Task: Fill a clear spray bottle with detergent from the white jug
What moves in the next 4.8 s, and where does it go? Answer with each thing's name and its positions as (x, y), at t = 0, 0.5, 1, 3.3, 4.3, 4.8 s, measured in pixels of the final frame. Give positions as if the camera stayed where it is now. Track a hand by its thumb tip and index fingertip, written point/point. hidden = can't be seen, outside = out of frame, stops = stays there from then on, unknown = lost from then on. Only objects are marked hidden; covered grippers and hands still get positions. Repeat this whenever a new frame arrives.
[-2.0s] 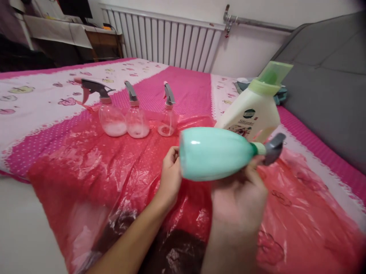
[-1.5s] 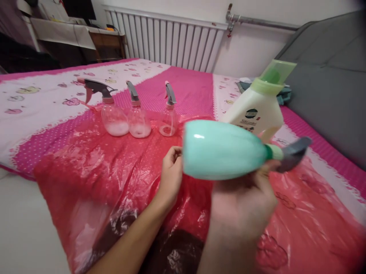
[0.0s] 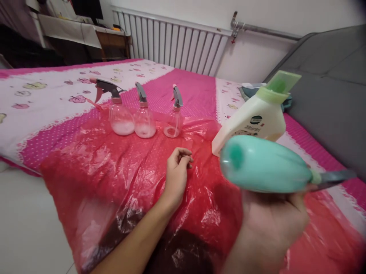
teal spray bottle with grey trigger: (269, 165) (287, 174) (250, 160) (257, 172) (253, 165) (252, 166)
left hand: (190, 158)/(191, 156) (191, 159)/(192, 157) (196, 158)/(196, 157) (198, 157)/(199, 158) stops
right hand: (303, 173)/(303, 166) (316, 184)/(317, 178) (297, 172)/(297, 161) (285, 169)/(294, 162) (285, 165)/(301, 163) (281, 164)/(297, 164)

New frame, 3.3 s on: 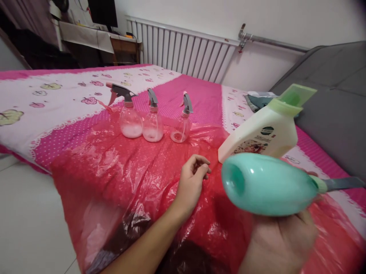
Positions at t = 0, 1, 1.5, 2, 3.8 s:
teal spray bottle with grey trigger: (272, 185) (268, 176) (267, 178) (266, 180) (279, 193)
right hand: (303, 183)/(313, 177) (304, 179)/(321, 178) (299, 179)/(317, 180) (292, 179)/(315, 184) (327, 192)/(330, 187)

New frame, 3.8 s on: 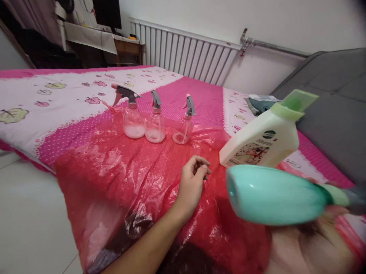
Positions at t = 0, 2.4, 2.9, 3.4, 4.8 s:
teal spray bottle with grey trigger: (280, 196) (311, 193) (304, 193) (293, 192) (253, 195)
right hand: (329, 196)/(331, 191) (270, 197)/(271, 192) unknown

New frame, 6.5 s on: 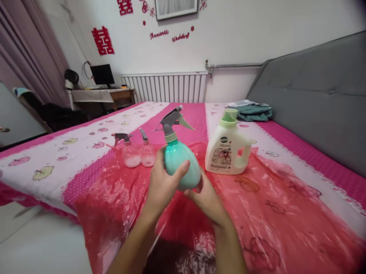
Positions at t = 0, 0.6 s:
teal spray bottle with grey trigger: (181, 160) (194, 161)
left hand: (188, 159)/(173, 147) (202, 138)/(195, 147)
right hand: (184, 191)/(187, 162) (200, 180)/(202, 161)

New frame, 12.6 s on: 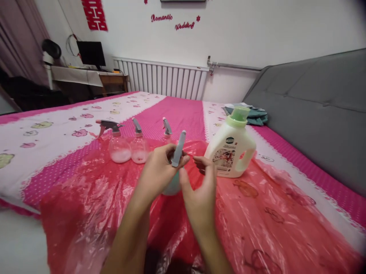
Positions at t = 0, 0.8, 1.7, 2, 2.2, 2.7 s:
teal spray bottle with grey trigger: (173, 180) (176, 173) (169, 175) (169, 166) (169, 168) (163, 158)
left hand: (190, 157)/(185, 158) (188, 156)/(186, 155) (169, 144)/(165, 157) (175, 144)/(167, 155) (175, 143)/(169, 154) (175, 143)/(172, 150)

